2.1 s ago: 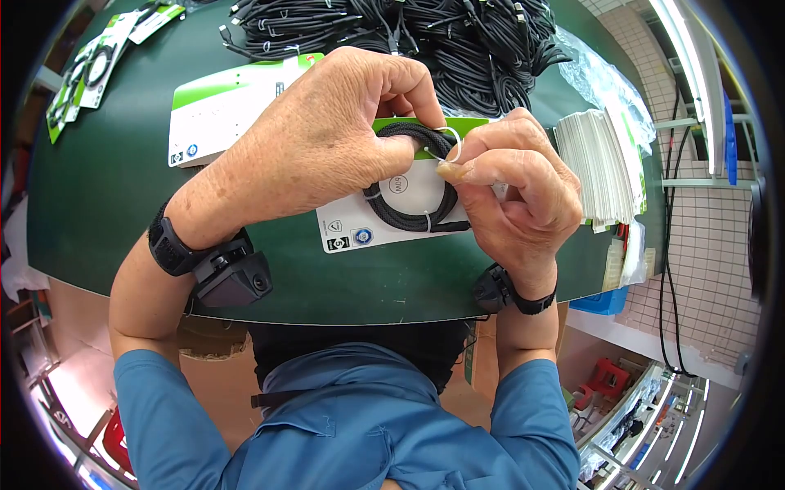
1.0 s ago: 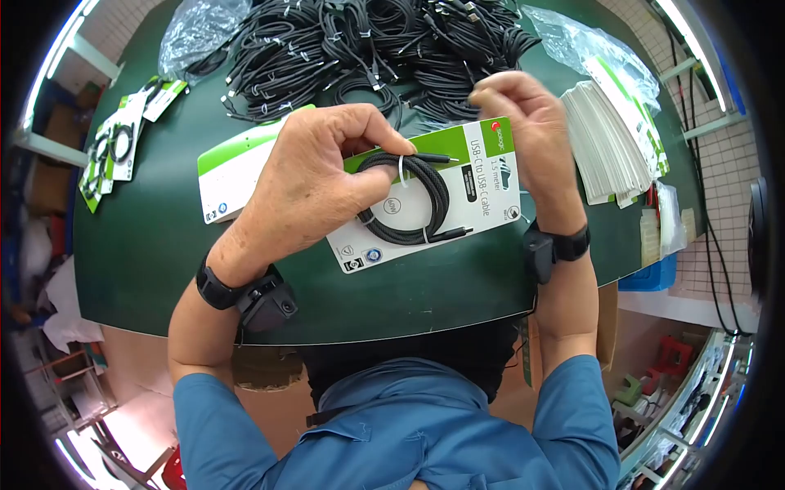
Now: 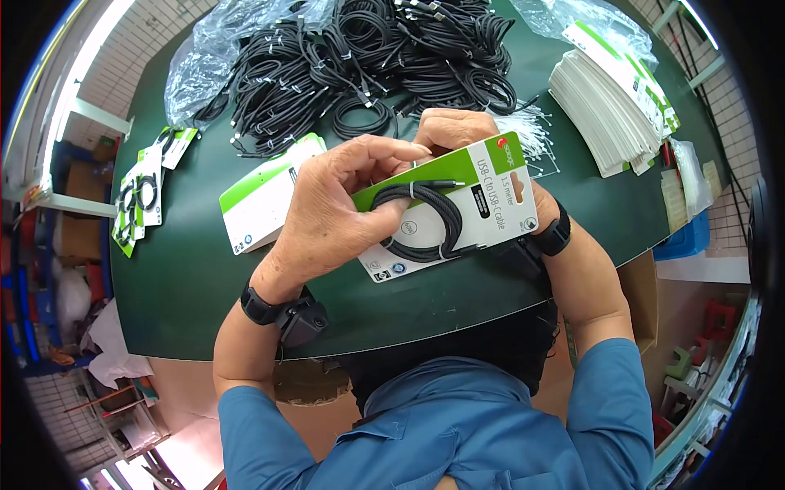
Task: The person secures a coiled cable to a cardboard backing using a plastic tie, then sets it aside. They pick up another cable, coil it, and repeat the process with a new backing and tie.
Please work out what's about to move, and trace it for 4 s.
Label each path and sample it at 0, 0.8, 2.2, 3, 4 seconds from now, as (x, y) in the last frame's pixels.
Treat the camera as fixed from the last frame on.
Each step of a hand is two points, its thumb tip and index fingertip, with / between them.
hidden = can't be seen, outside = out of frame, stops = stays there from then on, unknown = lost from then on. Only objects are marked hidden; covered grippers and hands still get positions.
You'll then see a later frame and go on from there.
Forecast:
green and white backing card: (442, 209) (445, 200) (393, 126) (413, 111) (398, 142)
coiled black cable: (416, 220) (414, 208) (395, 148) (419, 132) (408, 151)
white plastic tie: (412, 187) (412, 157) hidden (379, 129) hidden
left hand: (394, 199)/(416, 162) (403, 199)/(414, 163) (364, 128)/(371, 112) (403, 154)/(404, 119) (379, 146)/(344, 103)
right hand: (419, 183)/(435, 159) (420, 154)/(433, 151) (422, 115)/(396, 117) (457, 88)/(423, 99) (421, 160)/(424, 132)

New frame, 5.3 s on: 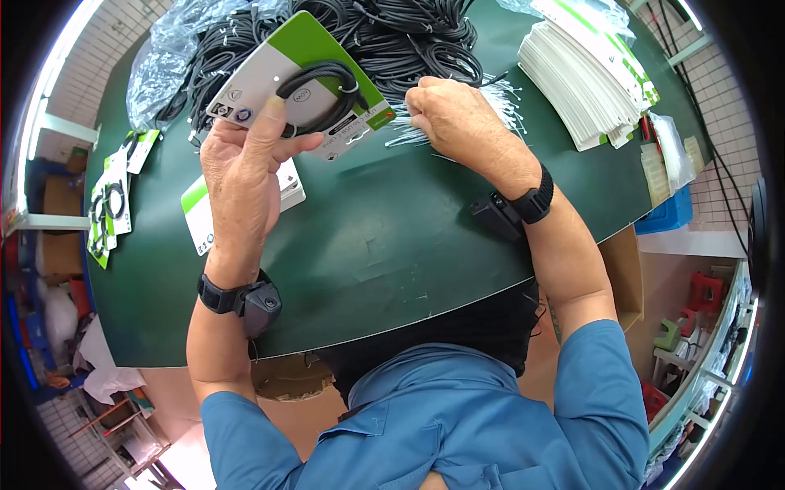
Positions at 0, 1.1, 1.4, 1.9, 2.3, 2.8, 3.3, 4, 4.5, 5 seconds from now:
green and white backing card: (304, 88) (331, 116) (329, 115) (324, 110) (325, 116) (329, 121) (326, 120) (328, 120) (327, 130) (397, 195)
coiled black cable: (316, 99) hidden hidden hidden hidden hidden hidden hidden hidden (405, 204)
white plastic tie: (352, 88) (352, 45) (345, 43) (335, 43) (339, 53) (345, 55) (346, 56) (349, 57) (352, 77) hidden
white plastic tie: hidden (430, 79) (422, 89) (404, 64) (374, 80) (414, 136) (415, 109) (412, 103) (397, 142) (412, 132)
left hand: (271, 102)/(281, 81) (349, 147)/(326, 135) (344, 143)/(321, 130) (338, 142)/(311, 132) (345, 150)/(315, 135) (351, 158)/(317, 143) (342, 157)/(317, 145) (341, 157)/(322, 146) (342, 169)/(328, 167) (386, 203)/(377, 192)
right hand: (415, 117)/(424, 114) (425, 57)/(414, 55) (411, 66)/(399, 61) (400, 74)/(392, 67) (387, 104)/(384, 100) (370, 131)/(364, 122) (376, 127)/(371, 113) (375, 125)/(369, 115) (379, 164)/(370, 149) (398, 195)/(392, 182)

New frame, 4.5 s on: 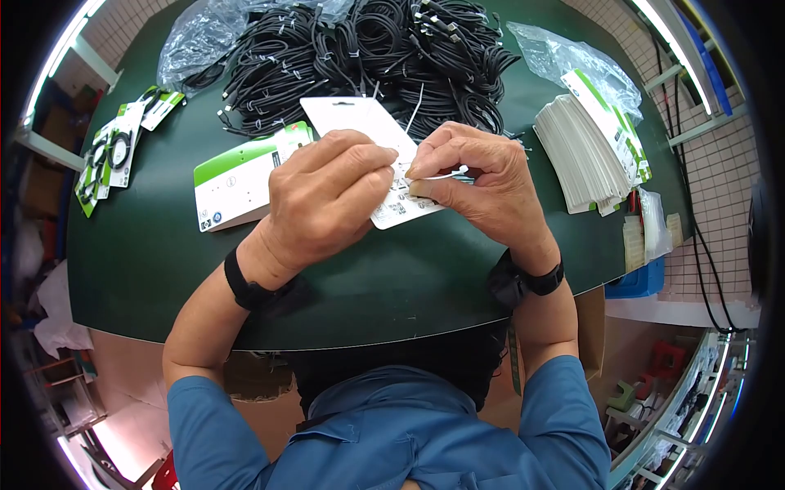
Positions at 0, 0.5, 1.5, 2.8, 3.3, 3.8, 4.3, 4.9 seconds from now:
green and white backing card: (380, 147) (437, 219) (389, 193) (377, 163) (380, 169) (386, 182) (394, 190) (395, 188)
coiled black cable: hidden (444, 228) (388, 188) (387, 160) (389, 166) (391, 178) (397, 190) (396, 188)
white plastic tie: (416, 108) hidden hidden hidden hidden hidden (430, 202) (426, 201)
white plastic tie: (439, 175) (460, 170) (398, 178) (389, 170) (392, 175) (406, 201) (424, 140) (407, 154)
left hand: (381, 185)/(375, 180) (429, 223)/(424, 213) (376, 137)/(385, 132) (369, 137)/(373, 110) (375, 139)/(379, 117) (382, 152)/(385, 131) (393, 165)/(397, 141) (391, 163)/(395, 140)
right hand: (417, 190)/(416, 175) (436, 219)/(434, 207) (406, 175)/(400, 170) (387, 219)/(407, 215) (392, 213)/(414, 209) (397, 187)/(408, 186) (421, 146)/(423, 130) (413, 179)/(406, 173)

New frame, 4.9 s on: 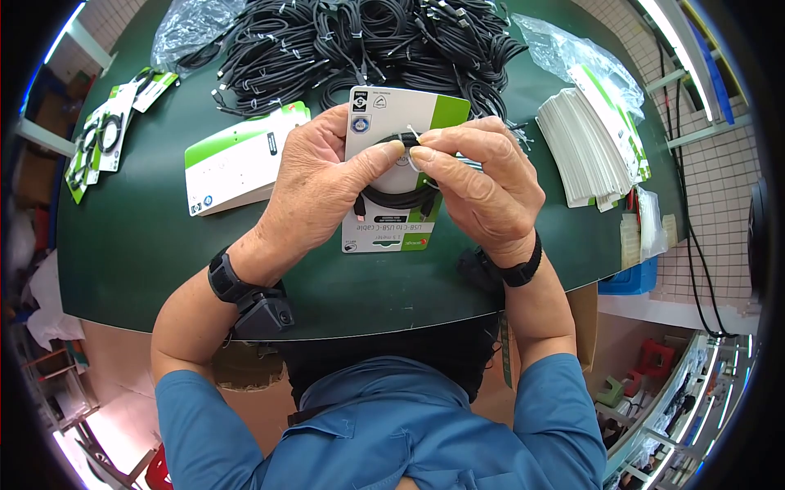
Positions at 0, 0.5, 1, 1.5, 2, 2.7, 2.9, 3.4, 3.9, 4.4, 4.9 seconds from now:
green and white backing card: (399, 171) (398, 170) (396, 170) (391, 177) (407, 183) (388, 188) (387, 190) (393, 196) (374, 153) (396, 143) (404, 130)
coiled black cable: (400, 171) (398, 170) (398, 174) (397, 178) (411, 188) (392, 198) (389, 199) (395, 202) (376, 145) (398, 125) (408, 117)
white plastic tie: (432, 186) (430, 183) (426, 186) (429, 193) (441, 208) (431, 220) (428, 222) (426, 226) (415, 155) hidden hidden
white plastic tie: (415, 136) (410, 146) (412, 146) (412, 149) (420, 170) (403, 177) (404, 168) (407, 170) (399, 128) (392, 90) (404, 81)
left hand: (396, 145)/(400, 121) (395, 145)/(399, 119) (404, 157)/(407, 126) (405, 159)/(406, 128) (405, 170)/(405, 131) (392, 178)/(393, 135) (393, 178)/(393, 132) (412, 180)/(401, 143) (374, 107)/(362, 87) (377, 104)/(348, 60) (404, 176)/(408, 150)
right hand: (419, 163)/(414, 155) (421, 155)/(416, 145) (420, 144)/(421, 130) (431, 148)/(421, 132) (457, 113)/(446, 109) (426, 149)/(422, 148) (440, 119)/(445, 122) (431, 117)/(439, 122) (415, 127)/(400, 117) (416, 125)/(401, 110) (443, 111)/(416, 97)

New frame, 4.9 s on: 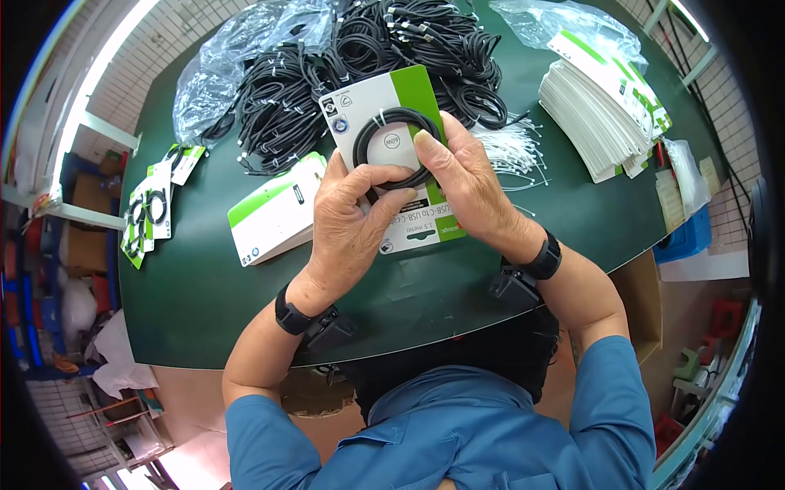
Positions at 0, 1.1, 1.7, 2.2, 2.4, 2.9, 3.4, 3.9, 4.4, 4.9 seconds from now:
green and white backing card: (397, 159) (358, 153) (166, 198) stops
coiled black cable: (396, 147) (352, 133) (165, 199) stops
coiled black cable: (358, 135) (358, 135) (358, 135) (371, 145) (366, 128) (382, 124) (411, 173) (411, 161) (396, 151) (369, 142)
left hand: (408, 200)/(404, 177) (334, 172)/(344, 154) (294, 161)/(293, 147) (369, 156)/(366, 144) (362, 146)/(358, 142) (381, 158)/(395, 141) (394, 203)/(402, 190) (386, 201)/(409, 180) (406, 178)/(409, 153) (333, 126)/(364, 143)
right hand: (416, 136)/(396, 127) (437, 115)/(403, 111) (425, 118)/(400, 131) (453, 95)/(426, 109) (458, 91)/(430, 107) (442, 104)/(415, 133) (430, 123)/(401, 139) (432, 125)/(402, 130) (388, 202)/(379, 175) (435, 112)/(401, 121)

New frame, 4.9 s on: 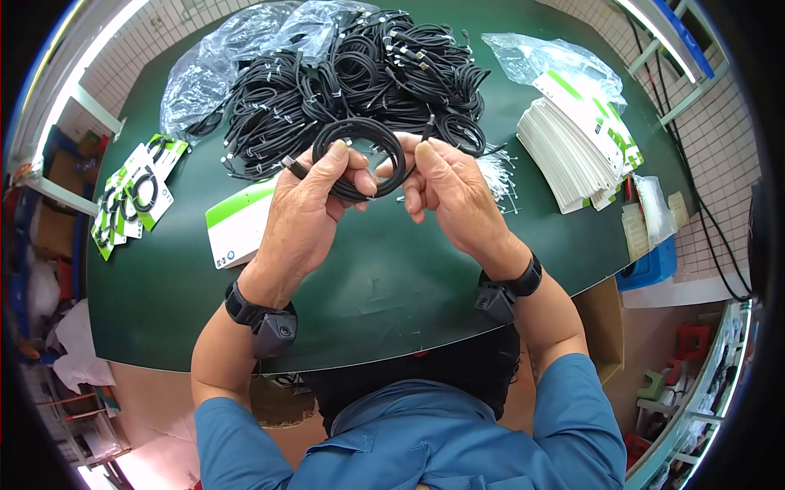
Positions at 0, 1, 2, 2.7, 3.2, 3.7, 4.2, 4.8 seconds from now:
coiled black cable: (358, 159) (366, 202) (366, 206) (366, 218) (390, 161) (375, 176) (387, 177) (391, 193)
left hand: (330, 140)/(355, 160) (350, 160)/(373, 158) (349, 147)/(381, 174) (360, 220)/(375, 179) (358, 166)/(314, 94) (411, 232)/(402, 148) (399, 209)/(400, 173) (388, 208)/(394, 188)
right hand: (425, 139)/(391, 143) (386, 180)/(369, 211) (383, 185)/(376, 218) (378, 205)/(387, 232) (411, 147)/(403, 182) (394, 161)/(385, 188) (401, 167)/(387, 150) (397, 215)/(392, 188)

